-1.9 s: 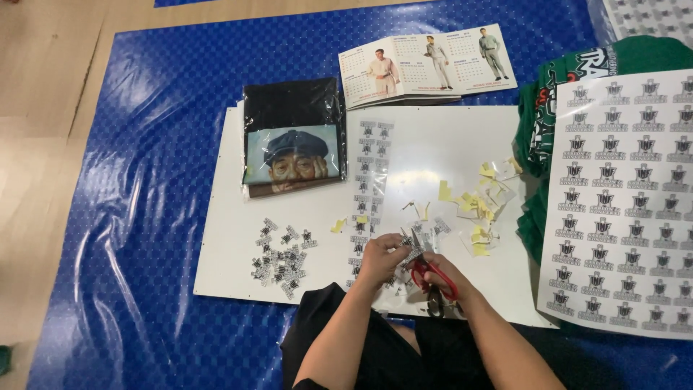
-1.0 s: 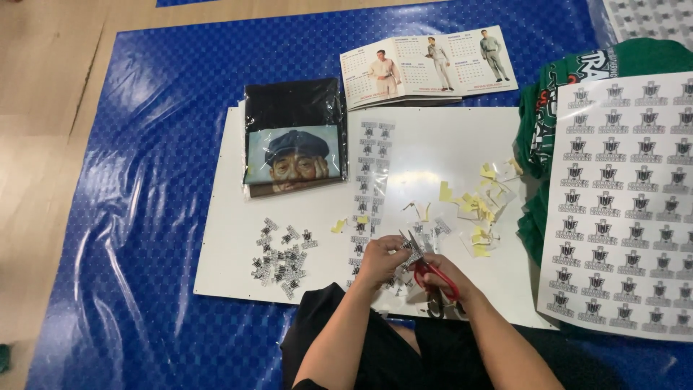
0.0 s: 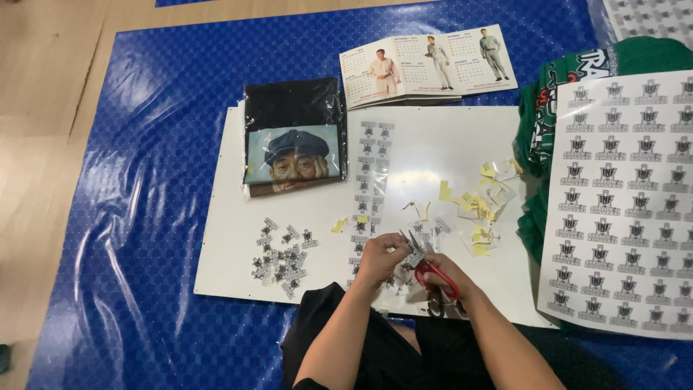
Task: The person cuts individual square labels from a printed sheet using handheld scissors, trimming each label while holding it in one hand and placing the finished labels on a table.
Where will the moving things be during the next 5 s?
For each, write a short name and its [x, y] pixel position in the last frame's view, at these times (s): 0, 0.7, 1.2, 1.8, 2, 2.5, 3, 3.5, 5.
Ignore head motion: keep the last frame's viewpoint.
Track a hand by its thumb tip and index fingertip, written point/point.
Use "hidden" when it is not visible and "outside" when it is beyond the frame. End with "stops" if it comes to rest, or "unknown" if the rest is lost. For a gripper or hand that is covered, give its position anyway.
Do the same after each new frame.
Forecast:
red-handled scissors: [422, 263] [422, 262] [423, 262] [427, 262] [427, 262] [427, 262] [426, 261] [446, 242] [446, 236]
small printed label: [414, 256] [418, 254] [419, 252] [417, 253] [417, 253] [416, 253] [415, 252] [415, 252] [420, 241]
right hand: [422, 277]/[422, 272] [423, 277]/[413, 263] [424, 277]/[414, 261] [421, 277]/[420, 266] [421, 277]/[419, 264] [420, 276]/[419, 266] [419, 277]/[420, 269] [427, 252]/[431, 238] [426, 249]/[433, 236]

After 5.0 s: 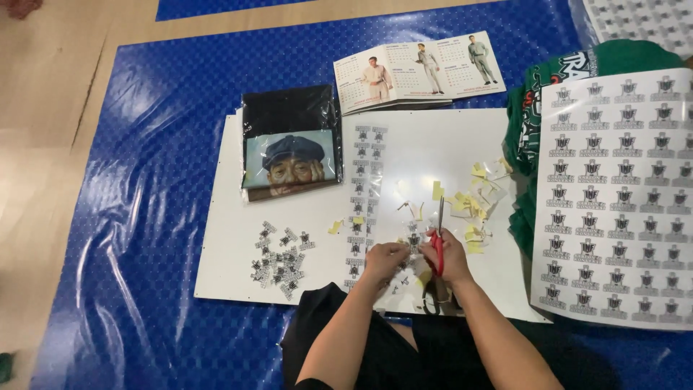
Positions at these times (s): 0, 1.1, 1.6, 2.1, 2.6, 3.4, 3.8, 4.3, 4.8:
red-handled scissors: [439, 236] [479, 296] [470, 277] [443, 293] [455, 284] [451, 241] [438, 270] [439, 264] [429, 279]
large black-handled scissors: [433, 290] [433, 290] [433, 290] [433, 290] [433, 290] [454, 269] [461, 254] stops
left hand: [408, 256]/[409, 257] [390, 262]/[381, 242] [385, 268]/[376, 259] [398, 289]/[395, 265] [389, 284]/[377, 263] [388, 289]/[389, 275] [412, 312]/[400, 282] [370, 270]/[360, 262] [385, 279]/[383, 266]
right hand: [420, 249]/[426, 236] [464, 308]/[476, 284] [472, 294]/[475, 274] [453, 308]/[443, 290] [469, 299]/[461, 284] [456, 252]/[459, 241] [446, 278]/[448, 275] [448, 277]/[443, 265] [435, 291]/[433, 277]

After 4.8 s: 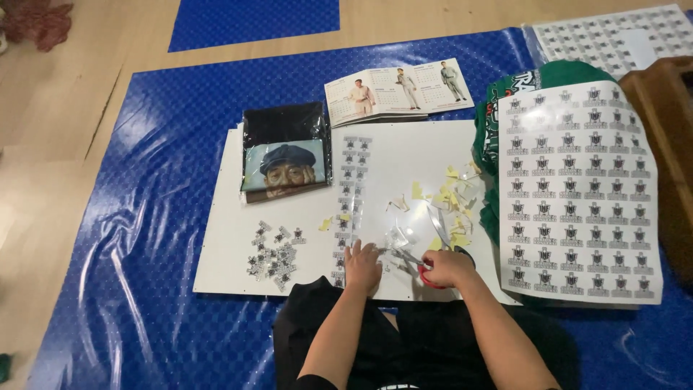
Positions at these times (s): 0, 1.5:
left hand: [379, 264]/[377, 254] [367, 266]/[355, 258]

